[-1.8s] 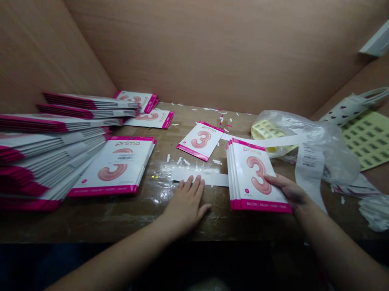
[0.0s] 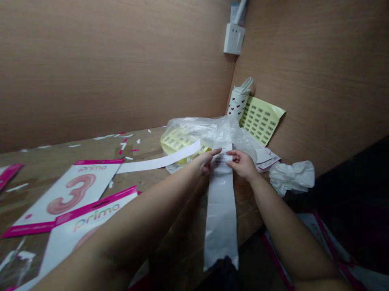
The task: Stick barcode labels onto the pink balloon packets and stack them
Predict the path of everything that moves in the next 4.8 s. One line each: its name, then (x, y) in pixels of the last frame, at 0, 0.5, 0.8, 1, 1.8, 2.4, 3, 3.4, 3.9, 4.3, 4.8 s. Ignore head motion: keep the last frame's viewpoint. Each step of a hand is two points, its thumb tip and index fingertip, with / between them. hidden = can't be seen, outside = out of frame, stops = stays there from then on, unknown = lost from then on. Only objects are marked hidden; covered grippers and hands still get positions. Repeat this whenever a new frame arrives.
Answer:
white paper band: (164, 213) (164, 213) (164, 213) (164, 213) outside (77, 263) (86, 262) (85, 263) (84, 263) (79, 268) (92, 258)
white barcode label: (222, 159) (223, 157) (241, 180) (149, 172) (145, 186) (60, 226) (60, 235) (62, 238) (65, 250) (82, 225) (61, 239)
long label backing strip: (221, 198) (236, 198) (223, 197) stops
left hand: (222, 150)/(224, 155) (225, 147)/(227, 152) (208, 166)/(208, 168) (85, 205)/(90, 201) outside (67, 267)/(54, 288) (75, 263)/(64, 284) (94, 285)/(94, 266) outside/(98, 267) outside/(103, 269) outside/(110, 263)
right hand: (226, 161)/(227, 154) (230, 169)/(225, 171) (250, 194)/(247, 173) (184, 218)/(171, 186) (166, 215)/(171, 176) (104, 285)/(97, 233) (111, 289)/(91, 247) outside/(84, 254) outside/(91, 256) (112, 290)/(89, 250) (103, 269)/(92, 243)

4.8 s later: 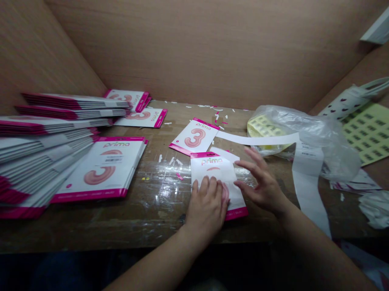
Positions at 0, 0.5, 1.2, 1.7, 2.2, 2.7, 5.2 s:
bundle of pink balloon packets: (217, 185) (217, 185) (217, 185) (217, 174) (220, 174) (222, 169) (78, 166)
white paper band: (216, 175) (215, 175) (216, 175) (217, 169) hidden hidden (89, 154)
white barcode label: (225, 154) (216, 174) (217, 173) (223, 171) hidden hidden (91, 153)
left hand: (227, 198)/(222, 183) (224, 199)/(221, 184) (220, 198)/(221, 187) (200, 180)/(193, 163) unknown
right hand: (238, 182)/(236, 165) (219, 173)/(229, 171) (234, 171)/(242, 163) (236, 173)/(244, 154) (269, 166)/(245, 149) (226, 177)/(227, 165) unknown

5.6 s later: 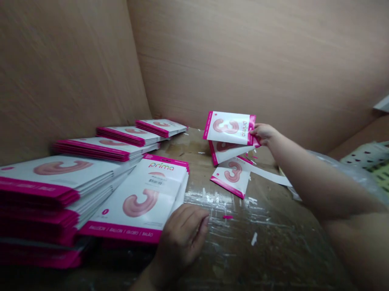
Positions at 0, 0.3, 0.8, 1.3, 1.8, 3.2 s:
bunch of loose pink balloon packets: (230, 132) (237, 162) (241, 172) (323, 176) (349, 207) (302, 220)
pink balloon packet: (232, 175) (232, 175) (232, 175) (320, 180) (341, 208) hidden
left hand: (204, 221)/(211, 217) (196, 192)/(193, 179) (229, 157)/(226, 162) (333, 215)/(296, 168) (360, 226)/(306, 182) (274, 249)/(258, 221)
right hand: (248, 133)/(244, 127) (256, 152)/(251, 146) (261, 165)/(261, 169) (293, 190)/(278, 178) (310, 218)/(284, 204) (296, 219)/(277, 205)

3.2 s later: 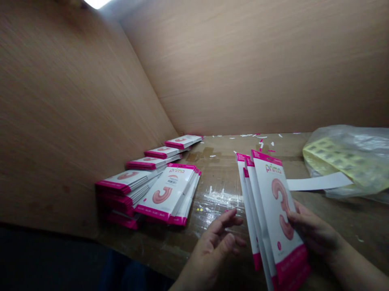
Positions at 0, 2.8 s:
bunch of loose pink balloon packets: (275, 214) (272, 196)
left hand: (231, 236)/(234, 212) (189, 140)/(185, 143)
right hand: (285, 215)/(271, 201) (285, 198)/(273, 184)

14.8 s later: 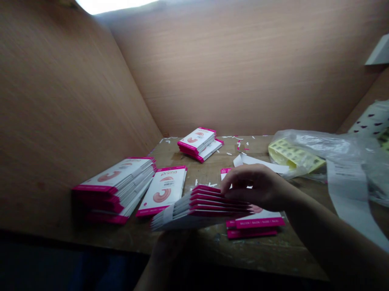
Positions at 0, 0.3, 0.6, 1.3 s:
bundle of pink balloon packets: (201, 210) (200, 207) (193, 202) (161, 190)
white paper band: (170, 214) (186, 199) (202, 209) (164, 183)
white barcode label: hidden hidden (203, 210) (164, 182)
pink balloon packet: hidden (216, 182) (202, 164) (267, 146)
left hand: (184, 222)/(184, 211) (187, 229)/(187, 217) (185, 227)/(186, 216) (156, 205)/(155, 193)
right hand: (226, 196)/(224, 197) (223, 186)/(227, 195) (209, 168)/(214, 174) (275, 113)/(270, 115)

